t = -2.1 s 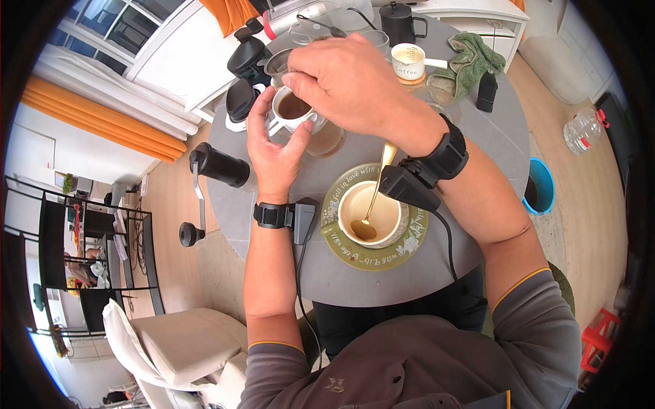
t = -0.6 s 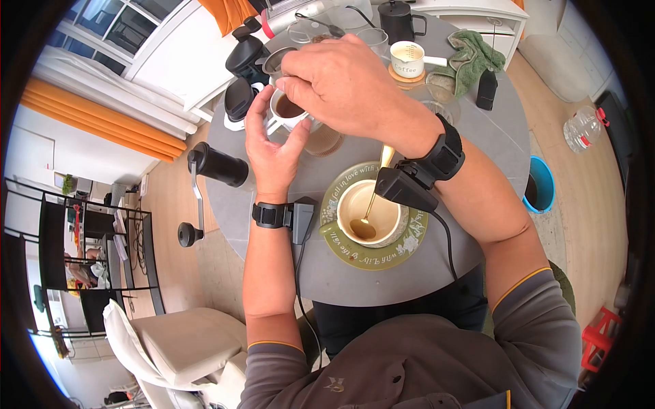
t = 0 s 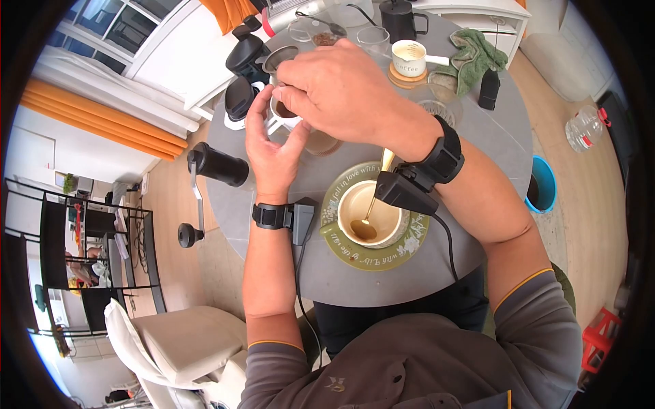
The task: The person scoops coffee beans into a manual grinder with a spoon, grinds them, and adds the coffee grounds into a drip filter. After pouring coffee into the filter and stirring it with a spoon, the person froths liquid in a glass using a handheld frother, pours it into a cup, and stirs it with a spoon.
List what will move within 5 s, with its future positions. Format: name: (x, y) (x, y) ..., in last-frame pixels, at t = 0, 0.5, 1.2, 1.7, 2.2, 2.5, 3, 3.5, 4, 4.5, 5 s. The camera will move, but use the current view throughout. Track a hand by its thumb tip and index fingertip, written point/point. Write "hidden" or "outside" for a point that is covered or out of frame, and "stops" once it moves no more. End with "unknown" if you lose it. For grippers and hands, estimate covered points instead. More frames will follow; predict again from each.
right hand: (292, 90)/(301, 97) (291, 79)/(312, 80) (300, 74)/(310, 82) (302, 71)/(313, 78) (301, 71)/(312, 79) (304, 72)/(311, 78) (301, 73)/(309, 79) (300, 75)/(308, 82) (296, 75)/(317, 74) (295, 76)/(314, 78) (298, 73)/(316, 73)

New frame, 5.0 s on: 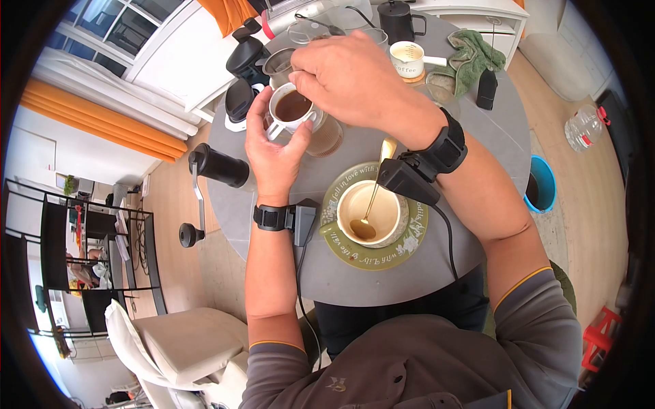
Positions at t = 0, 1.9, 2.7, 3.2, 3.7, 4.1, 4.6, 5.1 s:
right hand: (297, 74)/(315, 74) (294, 80)/(313, 79) (297, 82)/(303, 88) stops

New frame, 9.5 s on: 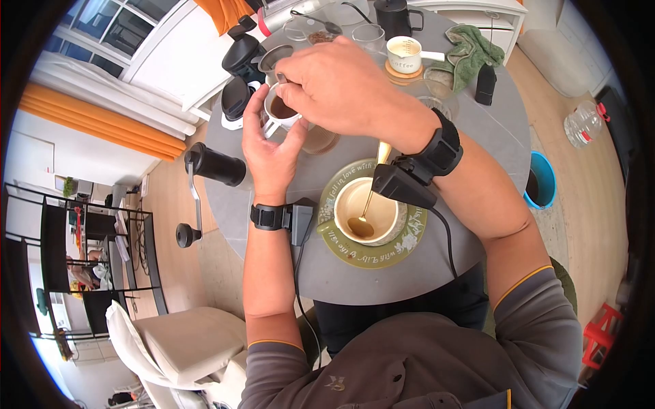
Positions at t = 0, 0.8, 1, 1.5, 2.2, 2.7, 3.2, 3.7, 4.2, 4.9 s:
right hand: (291, 88)/(294, 92) (289, 89)/(294, 93) (290, 89)/(294, 92) (288, 88)/(294, 92) (285, 86)/(295, 92) (286, 84)/(291, 89) (281, 82)/(291, 89) (285, 81)/(292, 88) (290, 86)/(296, 89) (287, 80)/(306, 85)

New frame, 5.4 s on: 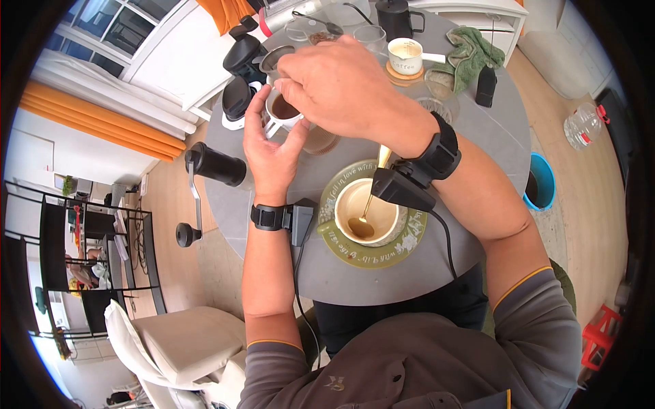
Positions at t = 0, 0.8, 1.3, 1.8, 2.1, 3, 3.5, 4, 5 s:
right hand: (287, 83)/(304, 86) (287, 83)/(306, 85) (286, 83)/(304, 83) (286, 82)/(304, 85) (284, 83)/(303, 87) (290, 83)/(298, 88) (288, 85)/(296, 91) (288, 84)/(297, 92) (285, 92)/(291, 98)

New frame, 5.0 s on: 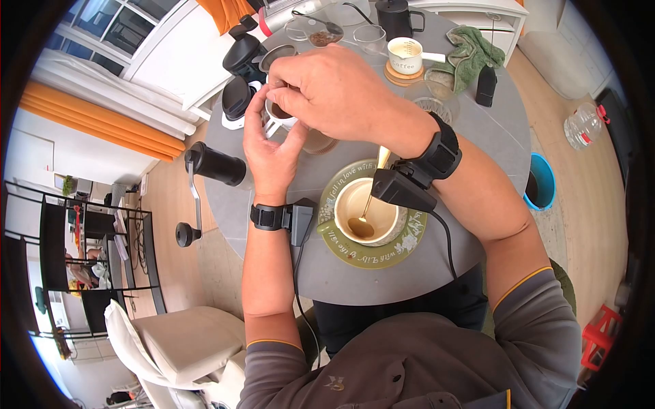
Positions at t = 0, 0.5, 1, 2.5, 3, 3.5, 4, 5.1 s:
small dark metal spoon: hidden hidden hidden (275, 98) (287, 98) (295, 91) (279, 93) (271, 90)
left hand: (306, 120)/(268, 89) (306, 120)/(275, 94) (305, 121)/(268, 90) (300, 124)/(260, 90) (263, 117)/(247, 96) (263, 112)/(260, 102) (265, 111)/(267, 105) (296, 116)/(255, 76)
right hand: (284, 92)/(290, 97) (279, 100)/(281, 100) (284, 95)/(285, 95) (277, 79)/(278, 85) (283, 77)/(286, 80) (287, 71)/(300, 71) (279, 83)/(290, 78) (267, 74)/(277, 69)

